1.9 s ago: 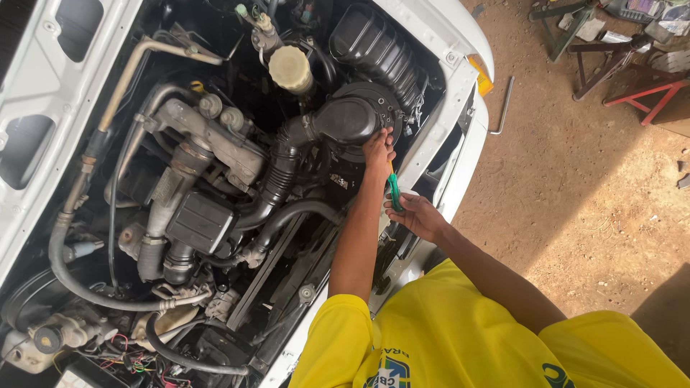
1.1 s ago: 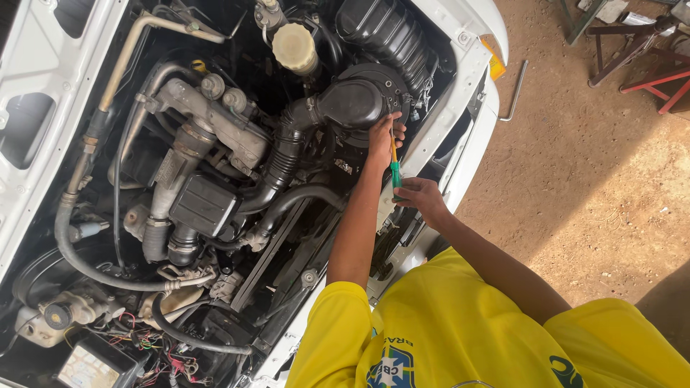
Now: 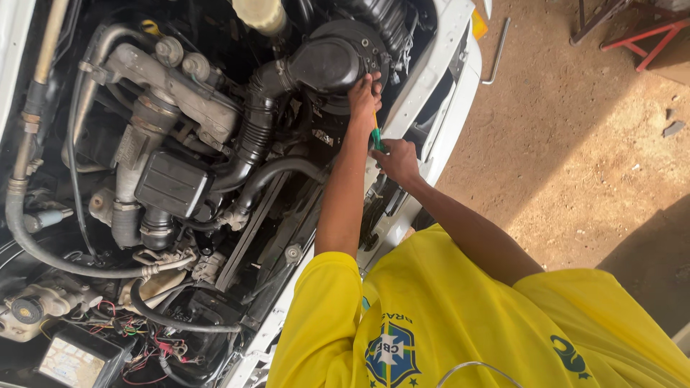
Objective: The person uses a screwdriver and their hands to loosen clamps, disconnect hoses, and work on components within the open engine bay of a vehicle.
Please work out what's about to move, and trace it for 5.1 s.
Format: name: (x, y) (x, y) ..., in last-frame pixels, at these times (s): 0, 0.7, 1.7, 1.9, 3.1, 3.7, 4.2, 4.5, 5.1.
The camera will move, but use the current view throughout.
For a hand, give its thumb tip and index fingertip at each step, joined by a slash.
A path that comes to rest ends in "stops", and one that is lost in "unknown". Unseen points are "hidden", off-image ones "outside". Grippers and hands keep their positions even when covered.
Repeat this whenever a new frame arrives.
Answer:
green and yellow screwdriver: (375, 123) (372, 124) (380, 118) (383, 117) (338, 211) (346, 198) (335, 183) (316, 147) (355, 119)
left hand: (370, 73)/(380, 75) (364, 72)/(375, 79) (365, 75)/(376, 74) (366, 73)/(379, 72) (296, 195)/(308, 195) (306, 178)/(319, 178) (289, 166)/(288, 154) (275, 134)/(274, 122) (273, 104)/(238, 89)
right hand: (372, 153)/(378, 154) (376, 159)/(378, 154) (391, 147)/(382, 147) (397, 150)/(397, 148) (330, 69)/(299, 2) (332, 69)/(299, 3) (316, 152)/(304, 129) (332, 164)/(333, 165) (357, 136)/(357, 134)

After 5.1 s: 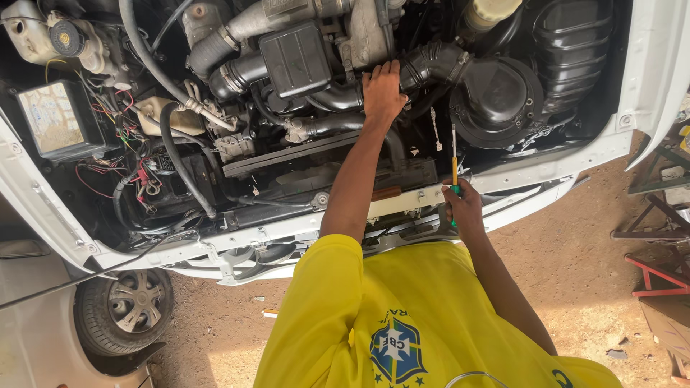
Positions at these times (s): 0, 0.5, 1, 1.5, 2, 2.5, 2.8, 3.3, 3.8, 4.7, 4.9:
green and yellow screwdriver: (455, 175) (437, 161) (408, 148) (351, 37) (345, 27) (345, 29) (343, 26) (360, 27) (368, 39) (357, 45) (357, 44)
left hand: (403, 98)/(394, 61) (400, 107)/(389, 77) (365, 123)/(350, 101) (364, 120)/(352, 104) (363, 119)/(353, 102) (360, 119)/(354, 103) (360, 119)/(355, 103) (364, 118)/(359, 100) (356, 22)/(357, 7) (342, 35)/(360, 27) (342, 35)/(359, 26)
right hand: (443, 188)/(443, 185) (429, 189)/(433, 170) (420, 169)/(418, 151) (362, 37)/(357, 27) (351, 23)/(354, 14) (353, 20)/(356, 12) (350, 18)/(356, 12) (378, 21)/(386, 19) (369, 67)/(371, 58) (355, 69)/(363, 54) (355, 69)/(362, 55)

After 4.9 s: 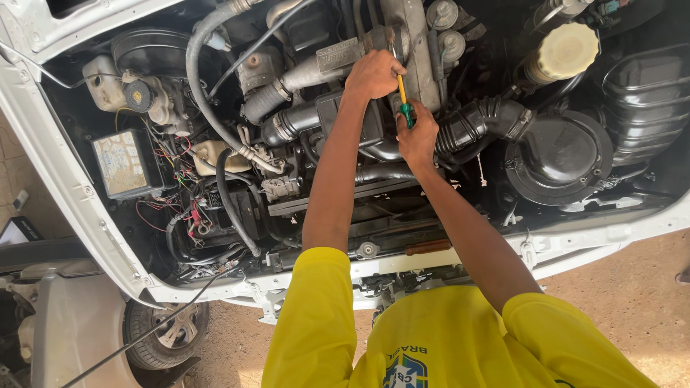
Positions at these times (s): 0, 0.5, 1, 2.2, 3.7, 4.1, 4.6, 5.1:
right hand: (399, 115)/(407, 101) (397, 115)/(407, 100) (398, 117)/(405, 104) (413, 105)/(400, 118) (413, 102)/(401, 120) (404, 106)/(414, 122) (400, 105)/(411, 115) (409, 104)/(398, 121)

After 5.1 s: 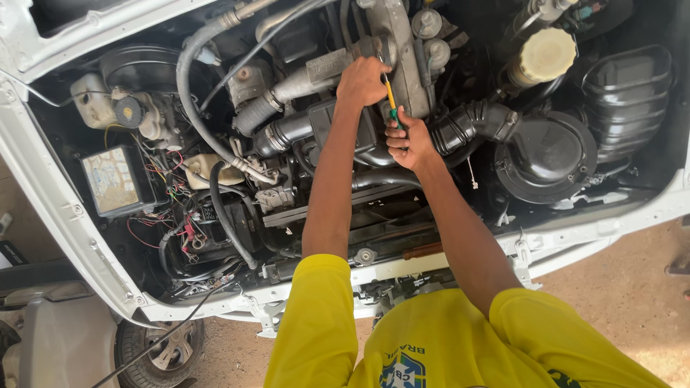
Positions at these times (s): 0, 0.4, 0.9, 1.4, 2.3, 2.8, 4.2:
green and yellow screwdriver: (390, 95) (401, 96) (392, 92) (393, 93) (398, 92) (395, 92) (436, 217)
left hand: (374, 90)/(390, 70) (373, 92)/(394, 69) (374, 84)/(392, 61) (378, 84)/(389, 61) (375, 84)/(393, 58) (380, 81)/(393, 58) (315, 295)/(321, 292)
right hand: (402, 107)/(392, 124) (405, 113)/(414, 123) (388, 108)/(393, 118) (403, 100)/(399, 121) (394, 110)/(402, 120) (398, 103)/(399, 124) (439, 240)/(435, 249)

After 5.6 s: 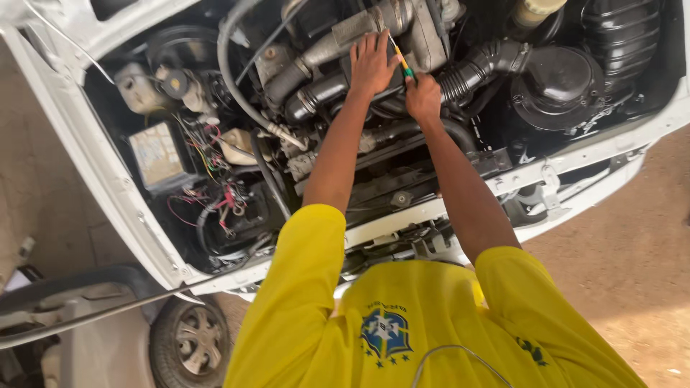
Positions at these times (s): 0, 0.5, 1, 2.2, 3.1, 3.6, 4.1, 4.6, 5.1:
green and yellow screwdriver: (402, 60) (405, 62) (391, 37) (400, 37) (401, 39) (398, 44) (400, 41) stops
left hand: (400, 60)/(385, 33) (395, 54)/(380, 23) outside/(375, 21) (390, 17)/(385, 22) (391, 15)/(389, 23) (387, 16)/(388, 26) (387, 16)/(387, 24) (388, 9)/(388, 18) (390, 10)/(389, 19)
right hand: (408, 77)/(414, 80) (413, 83)/(422, 78) (401, 54)/(402, 64) (409, 45)/(413, 58) (410, 48)/(411, 65) (406, 48)/(412, 62) (402, 51)/(415, 57) (409, 38)/(415, 57) (404, 45)/(421, 56)

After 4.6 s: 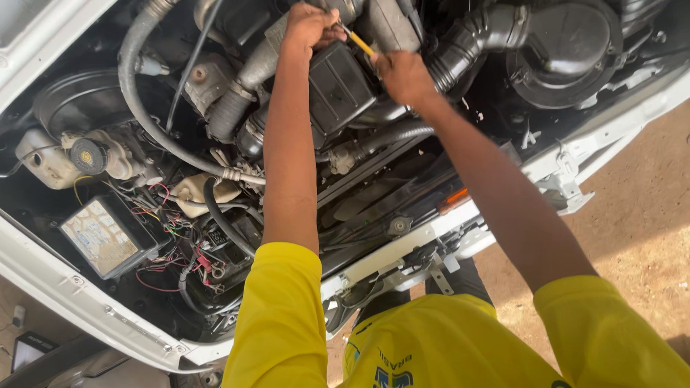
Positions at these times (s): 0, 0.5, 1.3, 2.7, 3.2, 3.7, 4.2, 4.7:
green and yellow screwdriver: (362, 45) (364, 48) (430, 153) (290, 125) (310, 145) stops
left hand: (336, 12)/(338, 23) (338, 13)/(340, 24) (329, 84)/(327, 77) (351, 227)/(346, 218) (298, 129)/(304, 119) (298, 128)/(294, 116) (296, 127)/(286, 115) (297, 123)/(276, 104)
right hand: (372, 55)/(384, 74) (368, 63)/(390, 70) (432, 175)/(434, 191) (312, 127)/(316, 112) (322, 176)/(324, 161) (320, 175)/(325, 163) (318, 176)/(324, 163) (324, 176)/(328, 160)

